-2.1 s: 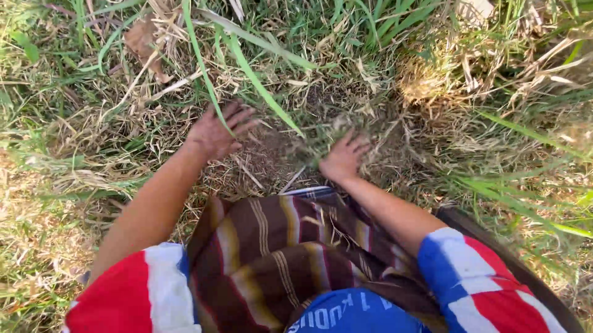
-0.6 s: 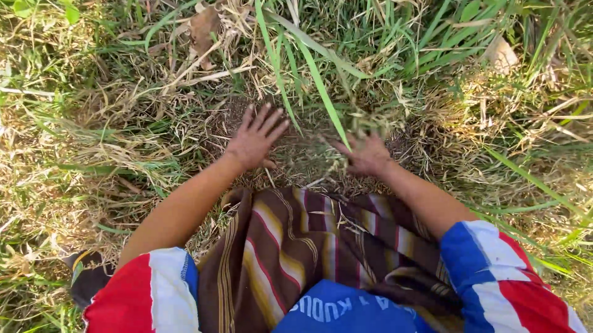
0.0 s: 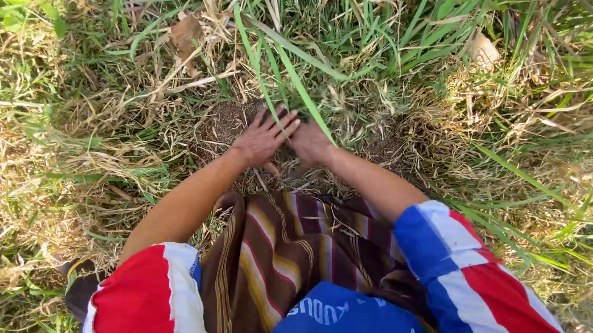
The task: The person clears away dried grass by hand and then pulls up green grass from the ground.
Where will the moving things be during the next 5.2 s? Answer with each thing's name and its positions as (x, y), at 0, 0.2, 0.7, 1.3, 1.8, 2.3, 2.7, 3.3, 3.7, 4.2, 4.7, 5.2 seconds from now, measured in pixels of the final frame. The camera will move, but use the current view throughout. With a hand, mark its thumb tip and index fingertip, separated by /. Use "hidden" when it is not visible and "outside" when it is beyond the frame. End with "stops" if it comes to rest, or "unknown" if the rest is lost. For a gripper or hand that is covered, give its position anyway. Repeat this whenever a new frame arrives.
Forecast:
clump of dried grass clippings: (310, 159) (317, 164) (300, 165) (252, 154) (259, 140) (208, 155) (74, 216) (47, 193) (36, 203) (36, 203) (36, 203) hidden
left hand: (275, 180)/(297, 121) (266, 194)/(302, 140) (256, 154)/(273, 143) (250, 161)/(236, 118) (254, 166)/(254, 124) (204, 172)/(197, 153) (85, 228)/(46, 222) (159, 187)/(84, 187) (143, 182)/(87, 175) (159, 194)/(93, 148) (232, 174)/(227, 164) (229, 88)/(212, 35)
right hand: (304, 175)/(291, 138) (334, 184)/(319, 137) (325, 174)/(315, 160) (258, 168)/(242, 136) (274, 160)/(260, 125) (225, 157)/(212, 139) (109, 205)/(42, 201) (114, 178)/(56, 155) (92, 182)/(68, 170) (137, 161)/(125, 150) (237, 139)/(228, 120) (232, 44)/(220, 24)

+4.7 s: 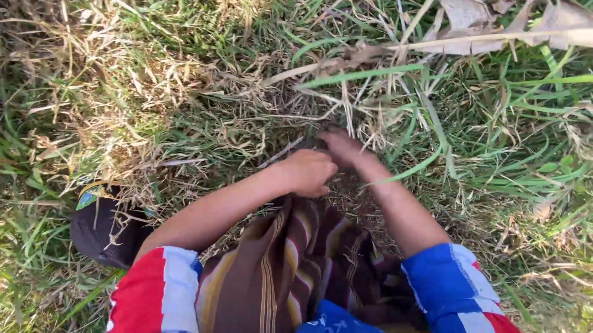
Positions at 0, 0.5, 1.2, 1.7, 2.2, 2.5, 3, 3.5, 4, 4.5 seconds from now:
left hand: (321, 188)/(318, 176) (353, 116)/(375, 72) (337, 154)/(342, 111) (335, 157)/(334, 150) (327, 154)/(333, 131) (346, 151)/(339, 145) (343, 159)/(343, 151) (333, 163)/(334, 155) (338, 159)/(344, 145) (334, 143)/(338, 141)
right hand: (319, 154)/(320, 133) (416, 102)/(413, 81) (400, 97)/(402, 88) (352, 130)/(354, 131) (431, 121)/(427, 122) (363, 194)/(357, 195) (389, 135)/(411, 99) (348, 196)/(345, 197) (357, 155)/(355, 151) (351, 156)/(350, 150)

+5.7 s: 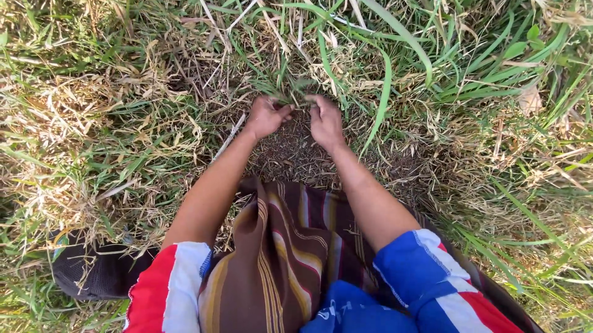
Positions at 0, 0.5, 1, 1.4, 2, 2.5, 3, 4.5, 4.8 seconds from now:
tuft of green grass: (290, 91) (290, 90) (293, 92) (296, 95) (289, 81) (274, 75) (277, 79) (271, 91) (277, 94)
left hand: (291, 107)/(292, 107) (289, 112)/(289, 113) (288, 110)/(288, 110) (290, 110)/(292, 105) (278, 92)/(270, 83) (271, 96)/(274, 95) (271, 97)/(271, 94) (259, 99)/(262, 97) (264, 97)/(267, 97)
right hand: (310, 109)/(306, 101) (311, 95)/(308, 100) (318, 116)/(314, 122) (305, 105)/(301, 107) (318, 108)/(314, 121) (282, 83)/(288, 85) (302, 89)/(297, 94) (280, 89)/(277, 89) (286, 100)/(285, 90)

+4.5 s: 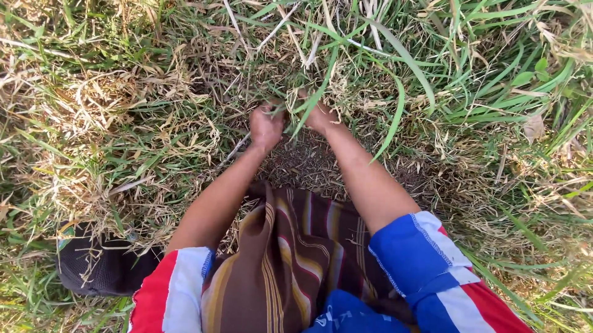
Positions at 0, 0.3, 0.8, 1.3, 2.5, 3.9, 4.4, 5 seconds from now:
tuft of green grass: (291, 100) (296, 104) (296, 112) (299, 114) (277, 111) (261, 104) (264, 98) (286, 99)
left hand: (280, 107)/(282, 105) (285, 105)/(287, 106) (281, 120)/(285, 120) (293, 120)/(292, 113) (263, 133)/(252, 104) (248, 109)/(244, 74) (260, 115)/(262, 87) (273, 119)/(274, 94)
right hand: (299, 99)/(296, 99) (303, 110)/(302, 100) (309, 109)/(309, 108) (310, 125)/(310, 117) (279, 120)/(270, 102) (280, 111)/(281, 108) (278, 103)/(273, 100) (303, 106)/(311, 97)

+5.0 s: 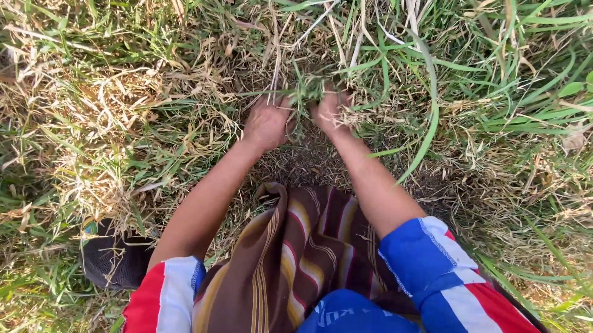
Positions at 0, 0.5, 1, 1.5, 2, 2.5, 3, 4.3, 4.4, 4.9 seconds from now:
tuft of green grass: (300, 97) (299, 131) (356, 172) (370, 166) (382, 190) hidden hidden hidden hidden hidden
left hand: (288, 120)/(289, 93) (289, 142)/(296, 102) (330, 177)/(336, 147) (390, 161)/(385, 147) (400, 138)/(396, 140) (378, 133)/(371, 134) (362, 135)/(362, 133) (410, 144)/(404, 125) (410, 132)/(401, 117) (378, 135)/(365, 136)
right hand: (317, 103)/(326, 94) (301, 133)/(305, 132) (368, 165)/(367, 146) (390, 161)/(392, 147) (395, 172)/(400, 163) (399, 130)/(402, 132) (398, 132)/(397, 136) (392, 129)/(398, 121) (391, 132)/(394, 125) (398, 141)/(405, 142)

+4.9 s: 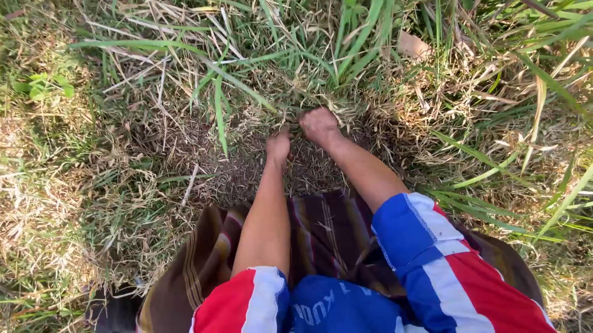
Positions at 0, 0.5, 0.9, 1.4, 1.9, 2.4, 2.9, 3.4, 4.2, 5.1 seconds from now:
left hand: (288, 128)/(287, 134) (300, 115)/(302, 117) (286, 117)/(290, 121) (301, 131)/(293, 137) (289, 124)/(289, 124) (292, 127)/(282, 126) (306, 119)/(308, 118) (318, 123)/(315, 117) (306, 111)/(307, 111) (296, 131)/(300, 136)
right hand: (308, 124)/(315, 122) (306, 145)/(307, 135) (313, 140)/(311, 132) (322, 130)/(325, 127) (307, 150)/(305, 139) (314, 131)/(321, 132) (322, 150)/(320, 141) (331, 134)/(338, 128) (318, 150)/(318, 129) (308, 183)/(310, 181)

